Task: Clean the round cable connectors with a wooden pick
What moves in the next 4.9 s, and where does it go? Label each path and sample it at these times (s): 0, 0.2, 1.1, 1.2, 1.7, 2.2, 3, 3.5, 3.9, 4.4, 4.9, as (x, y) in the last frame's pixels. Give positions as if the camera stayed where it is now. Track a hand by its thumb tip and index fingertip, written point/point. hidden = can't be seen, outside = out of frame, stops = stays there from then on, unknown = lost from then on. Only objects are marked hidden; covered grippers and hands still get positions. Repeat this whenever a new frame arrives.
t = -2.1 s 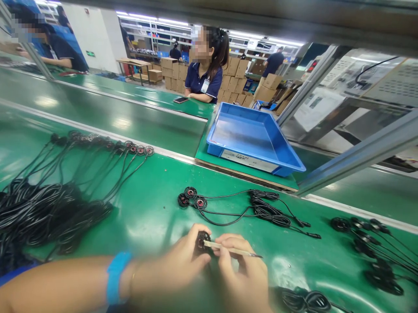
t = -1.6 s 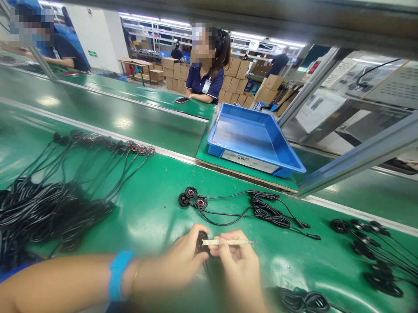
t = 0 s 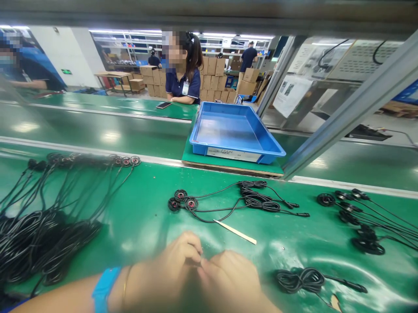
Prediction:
round black connector with cable: (198, 259) (196, 251) (182, 265) stops
round black connector with cable: (191, 203) (191, 203) (192, 204) (192, 204) (192, 209) (183, 205) (191, 215) (194, 224) (193, 225) (193, 229) (196, 230)
left hand: (205, 289)/(196, 284) (203, 261)/(202, 259) (187, 210)/(194, 205) (187, 211)/(194, 205) (186, 219)/(193, 212) (183, 214)/(187, 198) (192, 227)/(192, 205) (193, 236)/(196, 213) (191, 231)/(197, 214) (191, 233)/(199, 218) (190, 227)/(201, 216)
right hand: (198, 275)/(201, 276) (201, 259)/(202, 263) (273, 213)/(269, 206) (273, 214)/(269, 207) (263, 205)/(254, 197) (273, 196)/(270, 186) (205, 241)/(198, 219) (212, 242)/(208, 233) (211, 238)/(209, 234) (213, 237)/(209, 243) (209, 247)/(206, 247)

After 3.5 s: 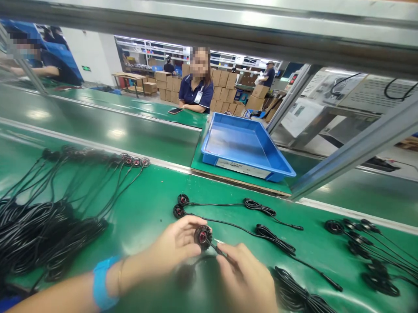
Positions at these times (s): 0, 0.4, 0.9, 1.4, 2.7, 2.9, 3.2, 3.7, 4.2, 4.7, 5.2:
round black connector with cable: (203, 237) (202, 237) (202, 241) (204, 243) (200, 247) (200, 246) (199, 247) (200, 246) (200, 248) (203, 247) (203, 246)
left hand: (205, 249)/(206, 225) (203, 244)/(207, 226) (202, 246)/(208, 231) (200, 240)/(210, 229) (206, 244)/(212, 241) (203, 245)/(211, 239) (204, 245)/(210, 243) (202, 249)/(212, 239) (201, 254)/(212, 236) (203, 250)/(209, 233) (207, 252)/(212, 230)
right hand: (221, 258)/(218, 248) (221, 253)/(217, 249) (223, 253)/(218, 258) (216, 262)/(213, 263) (207, 269)/(205, 272) (207, 270)/(206, 272) (207, 269)/(204, 268) (210, 267)/(209, 275) (211, 266)/(211, 277) (211, 260)/(212, 266) (213, 259)/(211, 265)

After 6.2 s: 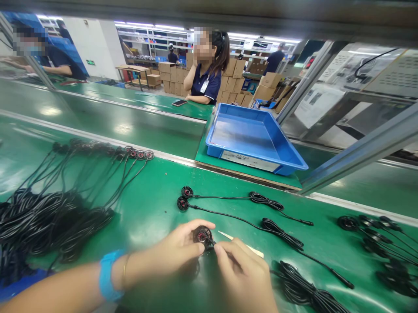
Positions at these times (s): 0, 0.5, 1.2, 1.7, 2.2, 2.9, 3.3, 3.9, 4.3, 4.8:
left hand: (209, 247)/(215, 229) (205, 246)/(210, 234) (206, 250)/(214, 239) (205, 250)/(213, 238) (208, 236)/(212, 232) (201, 245)/(214, 230) (203, 252)/(215, 242) (200, 247)/(212, 237) (201, 245)/(213, 233) (202, 241)/(213, 228)
right hand: (220, 248)/(214, 250) (214, 254)/(214, 261) (214, 246)/(211, 253) (218, 254)/(211, 250) (216, 256)/(212, 244) (220, 251)/(217, 257) (218, 253)/(216, 257) (216, 260)/(211, 253) (211, 259)/(207, 259) (212, 254)/(212, 256)

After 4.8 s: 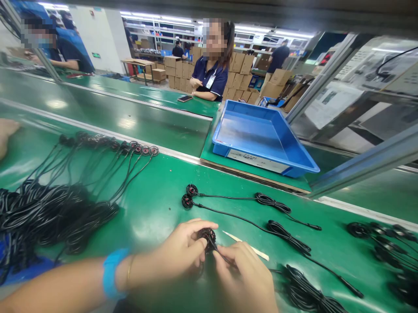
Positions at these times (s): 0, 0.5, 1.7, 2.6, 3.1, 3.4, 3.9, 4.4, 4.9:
left hand: (208, 241)/(218, 228) (210, 245)/(222, 232) (205, 240)/(217, 235) (208, 240)/(217, 230) (211, 238)/(218, 231) (212, 239)/(217, 237) (212, 237)/(220, 225) (213, 241)/(217, 225) (207, 253)/(219, 236)
right hand: (218, 255)/(218, 256) (220, 253)/(220, 262) (215, 258)/(211, 261) (216, 256)/(215, 260) (217, 254)/(217, 260) (215, 257)/(215, 262) (218, 254)/(218, 260) (222, 253)/(221, 252) (221, 254)/(218, 254)

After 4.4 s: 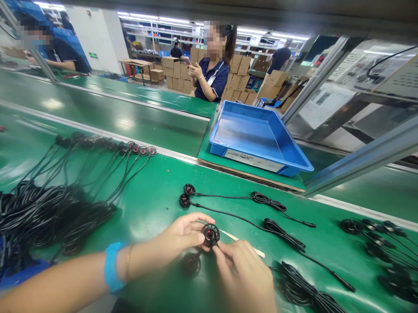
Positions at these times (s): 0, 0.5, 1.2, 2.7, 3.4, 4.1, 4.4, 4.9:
wooden pick: (243, 242) (243, 242) (243, 242) (243, 242) (243, 242) (237, 238) (264, 240) (230, 256)
round black connector with cable: (210, 235) (205, 239) (204, 243) (204, 259) (208, 262) (208, 227) (206, 237) (205, 237)
left hand: (209, 239)/(214, 224) (203, 251)/(215, 234) (206, 247)/(215, 242) (210, 283)/(206, 276) (205, 291)/(215, 286) (214, 238)/(213, 213) (212, 238)/(215, 227) (214, 245)/(214, 232)
right hand: (218, 250)/(217, 250) (217, 252)/(214, 252) (216, 256)/(215, 257) (216, 261)/(216, 274) (213, 268)/(210, 272) (247, 240)/(242, 240) (251, 240)/(247, 236) (224, 252)/(220, 249)

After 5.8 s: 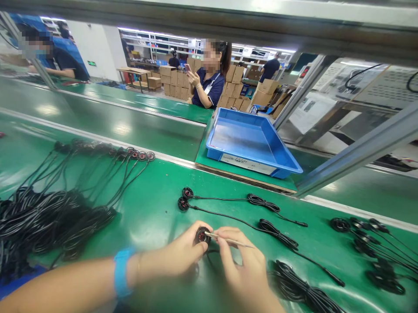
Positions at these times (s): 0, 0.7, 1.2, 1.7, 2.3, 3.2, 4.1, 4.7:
wooden pick: (230, 240) (227, 250) (223, 242) (226, 250) (227, 248) (219, 235) (220, 240) (227, 242)
left hand: (211, 243)/(212, 235) (212, 249)/(214, 244) (214, 250)/(216, 245) (210, 253)/(214, 246) (213, 249)/(213, 244) (215, 245)/(212, 241) (215, 248)/(213, 242) (213, 241)/(211, 235)
right hand: (223, 242)/(218, 237) (218, 252)/(215, 253) (216, 246)/(212, 244) (218, 254)/(215, 253) (218, 248)/(214, 248) (215, 239)/(210, 236) (216, 241)/(207, 240) (219, 243)/(213, 237)

